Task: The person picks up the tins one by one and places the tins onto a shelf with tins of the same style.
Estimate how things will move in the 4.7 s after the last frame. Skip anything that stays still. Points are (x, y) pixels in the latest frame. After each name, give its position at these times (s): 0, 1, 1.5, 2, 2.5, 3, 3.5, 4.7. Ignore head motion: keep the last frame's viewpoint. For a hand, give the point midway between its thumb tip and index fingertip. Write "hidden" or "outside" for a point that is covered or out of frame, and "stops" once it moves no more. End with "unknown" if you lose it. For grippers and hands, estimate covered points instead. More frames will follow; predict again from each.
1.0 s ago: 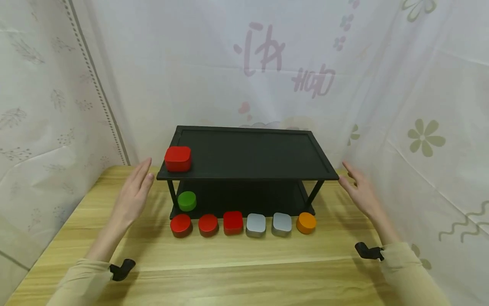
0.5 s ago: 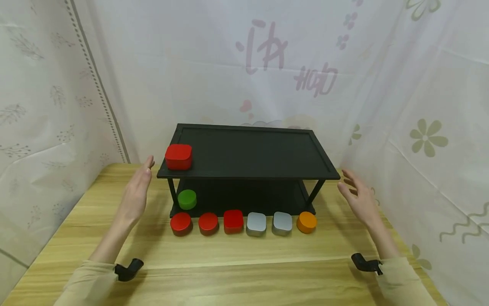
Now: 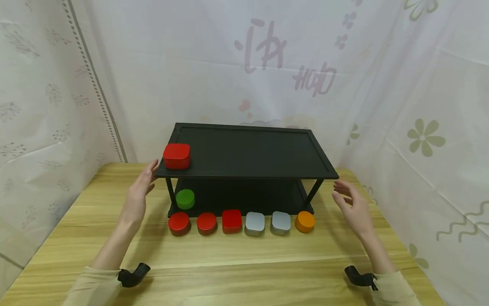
left hand: (145, 165) (155, 171) stops
right hand: (330, 188) (299, 199) (287, 204) (279, 210) (274, 215) (272, 221) stops

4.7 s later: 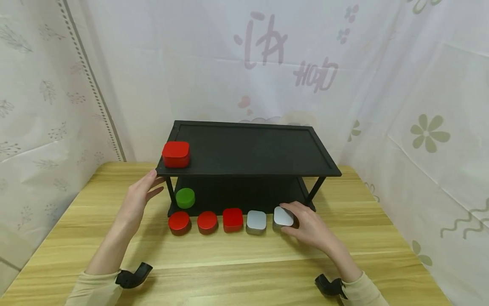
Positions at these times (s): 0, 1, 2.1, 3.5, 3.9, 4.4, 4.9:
silver square tin: (283, 219) (283, 215) (273, 205) (236, 164) (227, 161) (220, 157) (215, 157)
right hand: (275, 220) (274, 216) (265, 207) (227, 165) (217, 160) (211, 157) (206, 156)

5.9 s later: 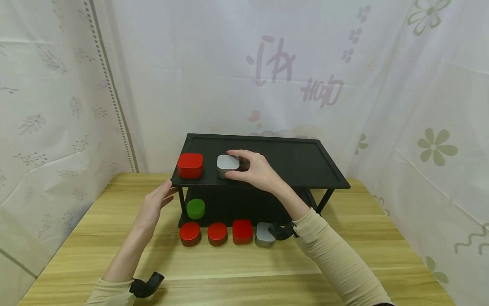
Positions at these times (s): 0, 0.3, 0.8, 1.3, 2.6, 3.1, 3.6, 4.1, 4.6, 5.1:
right hand: (221, 164) (220, 163) (230, 163) (247, 172) (266, 209) (265, 214) (265, 218) (263, 223) (261, 231) (261, 235)

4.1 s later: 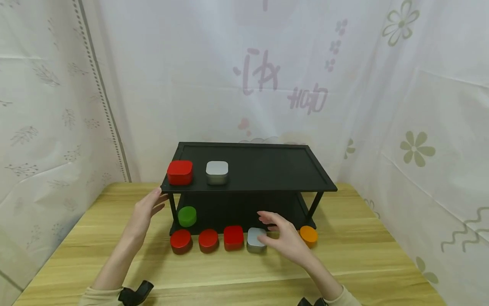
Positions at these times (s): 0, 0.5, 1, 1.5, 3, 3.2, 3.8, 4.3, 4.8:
silver square tin: (256, 240) (256, 240) (257, 239) (257, 239) (256, 228) (256, 224) (259, 211) (261, 199) (262, 190)
right hand: (251, 226) (251, 235) (251, 239) (251, 240) (250, 230) (250, 227) (254, 213) (256, 200) (257, 190)

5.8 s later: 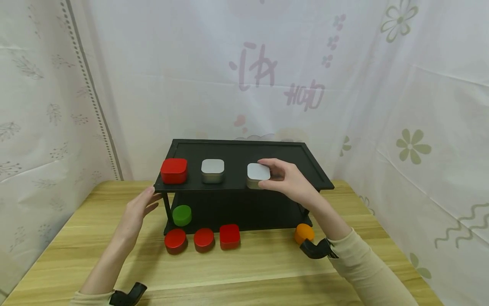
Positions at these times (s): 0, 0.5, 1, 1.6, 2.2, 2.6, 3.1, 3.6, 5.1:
right hand: (253, 175) (251, 170) (247, 168) (248, 168) (249, 167) (251, 166) (256, 169) (261, 173) (271, 190)

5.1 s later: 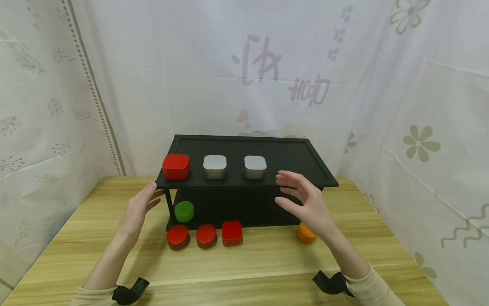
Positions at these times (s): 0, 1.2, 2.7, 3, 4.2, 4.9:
right hand: (274, 188) (248, 208) (223, 223) (222, 226) (221, 235) (225, 232)

